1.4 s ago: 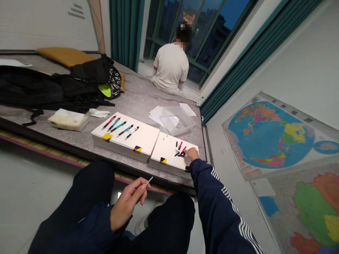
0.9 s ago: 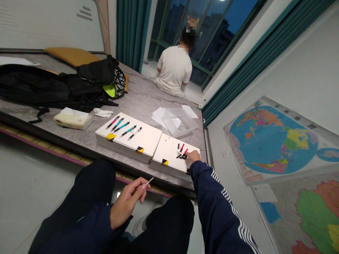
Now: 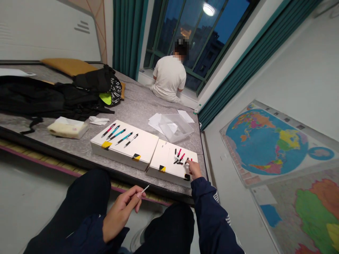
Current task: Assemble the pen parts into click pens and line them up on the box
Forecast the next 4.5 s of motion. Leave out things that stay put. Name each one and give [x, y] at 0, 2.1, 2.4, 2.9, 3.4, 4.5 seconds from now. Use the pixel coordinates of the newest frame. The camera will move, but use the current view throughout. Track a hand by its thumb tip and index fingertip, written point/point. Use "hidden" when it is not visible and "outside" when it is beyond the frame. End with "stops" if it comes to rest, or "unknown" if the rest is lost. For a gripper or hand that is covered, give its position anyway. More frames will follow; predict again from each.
white-barrel click pen: [142, 191] [147, 217] [147, 219] [141, 225] [147, 229] [149, 227]
black pen grip: [187, 162] [165, 207] [162, 213] [150, 219] [154, 227] [155, 223]
left hand: [143, 192]/[144, 199] [147, 219]/[152, 227] [149, 222]/[151, 231] [147, 230]/[155, 211] [150, 236]/[157, 224] [153, 230]/[159, 223]
right hand: [188, 157]/[188, 161] [176, 209]/[173, 203] [169, 215]/[166, 210] [155, 223]/[154, 218] [158, 224]/[161, 230] [158, 223]/[156, 222]

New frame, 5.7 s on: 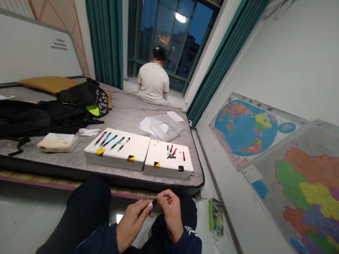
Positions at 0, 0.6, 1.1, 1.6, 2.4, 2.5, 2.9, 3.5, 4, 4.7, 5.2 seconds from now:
white-barrel click pen: [150, 205] [156, 199] [152, 196] [148, 186] [154, 147] [155, 147] [155, 148] [156, 150] [158, 153] stops
black pen grip: [155, 201] [159, 194] [157, 192] [155, 182] [158, 145] [158, 144] [157, 146] [159, 148] [163, 153] stops
small metal pen tip: hidden hidden hidden [181, 153] [181, 153] [181, 153] [181, 153] [180, 153] [168, 154] [166, 154] hidden
left hand: [153, 206]/[154, 216] [157, 198]/[158, 206] [156, 198]/[155, 207] [153, 187]/[155, 189] [157, 146]/[156, 151] [158, 146]/[157, 150] [157, 148]/[157, 152] [159, 149]/[158, 153] [161, 153]/[160, 157] stops
right hand: [159, 195]/[158, 197] [161, 190]/[160, 189] [159, 188]/[160, 189] [155, 179]/[154, 181] [183, 157]/[183, 157] [183, 156]/[183, 156] [181, 148]/[181, 150] [180, 149]/[179, 150] [170, 149]/[170, 149] [166, 150]/[166, 150] [163, 148]/[166, 152]

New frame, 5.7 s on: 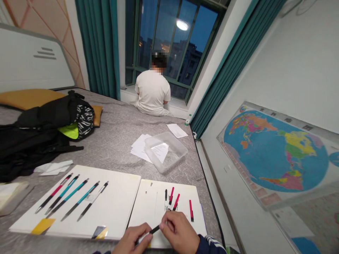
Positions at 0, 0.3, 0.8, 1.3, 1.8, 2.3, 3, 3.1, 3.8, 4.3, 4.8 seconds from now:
white-barrel click pen: [146, 236] [147, 253] outside [140, 189] [144, 182] [139, 182] [140, 179] [140, 178] [133, 203] outside outside
black pen grip: [155, 230] [154, 250] outside [145, 185] [147, 179] [140, 179] [141, 176] [141, 176] [136, 194] [100, 244] outside
small metal pen tip: hidden hidden hidden [149, 181] [150, 177] [140, 179] [142, 176] [142, 175] [138, 188] [108, 221] [87, 252]
right hand: [161, 225]/[164, 230] [158, 238]/[166, 252] outside [199, 183]/[197, 187] [183, 185]/[186, 185] [169, 190]/[175, 191] [162, 187]/[160, 189] [163, 188]/[162, 189] [159, 206]/[159, 206] [165, 200]/[161, 200] [158, 236]/[161, 224]

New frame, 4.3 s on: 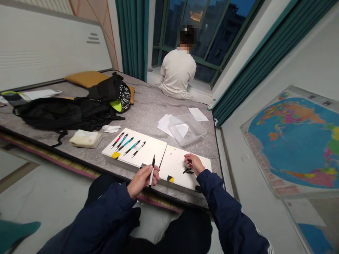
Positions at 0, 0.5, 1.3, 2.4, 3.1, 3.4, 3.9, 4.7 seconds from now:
white-barrel click pen: [152, 173] [144, 184] [133, 253] [137, 224] [131, 219] [124, 218] [126, 221] [125, 241]
black pen grip: [154, 162] [146, 172] [141, 251] [142, 216] [133, 208] [126, 207] [127, 210] [104, 235]
small metal pen tip: [155, 156] [147, 165] hidden [146, 209] [135, 200] [127, 199] [127, 202] [92, 233]
black pen clicker cap: [186, 172] [186, 172] [186, 172] hidden hidden [185, 170] [185, 170] [146, 245]
left hand: [155, 166]/[159, 171] [148, 178]/[152, 181] outside/[149, 249] [140, 228]/[145, 221] [134, 218]/[137, 213] [128, 218]/[132, 211] [132, 222]/[133, 217] [124, 246]/[122, 229]
right hand: [186, 158]/[184, 158] [182, 173]/[184, 168] [148, 249]/[154, 223] [181, 179]/[179, 177] [187, 166]/[188, 165] [185, 165]/[187, 163] [184, 164]/[186, 161] outside/[150, 241]

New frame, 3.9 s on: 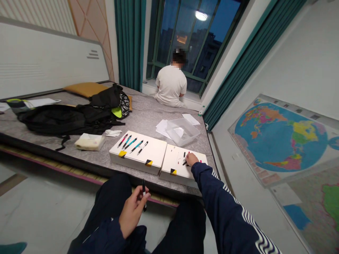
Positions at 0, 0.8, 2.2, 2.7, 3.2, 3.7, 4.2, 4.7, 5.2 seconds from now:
white-barrel click pen: [144, 195] [150, 198] [153, 200] [151, 205] [159, 211] [161, 202] [161, 205] [164, 209] [160, 200]
black pen grip: [144, 187] [135, 194] [144, 194] [142, 198] [149, 204] [150, 197] [150, 199] [153, 204] [151, 193]
small metal pen tip: [144, 181] [126, 192] [139, 190] [136, 194] [142, 200] [143, 193] [142, 195] [145, 200] [145, 188]
black pen clicker cap: [185, 163] [166, 203] [166, 211] [166, 215] [173, 222] [178, 211] [177, 212] [180, 216] [173, 211]
left hand: [150, 194]/[149, 193] [152, 198]/[145, 193] [159, 202]/[154, 197] [157, 207]/[152, 202] [164, 215]/[159, 207] [168, 208]/[160, 200] [167, 209]/[159, 206] [170, 213]/[164, 212] [166, 203]/[160, 199]
right hand: [184, 157]/[185, 156] [169, 204]/[168, 200] [171, 210]/[167, 213] unknown

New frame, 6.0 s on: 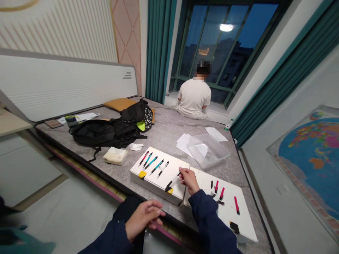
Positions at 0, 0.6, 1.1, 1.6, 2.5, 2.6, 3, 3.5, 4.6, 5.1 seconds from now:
white-barrel click pen: [174, 181] [166, 170] [164, 170] [161, 168] stops
black pen grip: [169, 186] [164, 174] [162, 174] stops
small metal pen tip: [166, 190] [162, 178] [160, 178] stops
black pen clicker cap: [180, 174] [170, 163] [167, 162] [165, 161] stops
red click pen: [144, 159] [146, 155] [150, 158] [156, 159] [152, 164] stops
teal click pen with black grip: [148, 160] [149, 158] [152, 160] [155, 163] [153, 165] stops
red pen barrel piece: [217, 186] [217, 186] [217, 186] [217, 186] [217, 186] [217, 186] [217, 186] [217, 186] [193, 217] [180, 231]
left hand: [163, 209]/[162, 208] [150, 161]/[150, 156] [152, 161]/[152, 158] [157, 165]/[156, 161] [178, 191]/[180, 189] [178, 190]/[181, 186] [178, 190]/[182, 178] [174, 207]/[179, 199] [198, 227]/[197, 222] [187, 240]/[185, 238]
right hand: [179, 167]/[180, 174] [172, 163]/[172, 166] [165, 172]/[167, 164] [164, 174]/[167, 167] [196, 188]/[195, 186] [198, 186]/[197, 183] [220, 193]/[217, 190] [219, 177]/[220, 177] [199, 212]/[198, 212] [217, 184]/[218, 184]

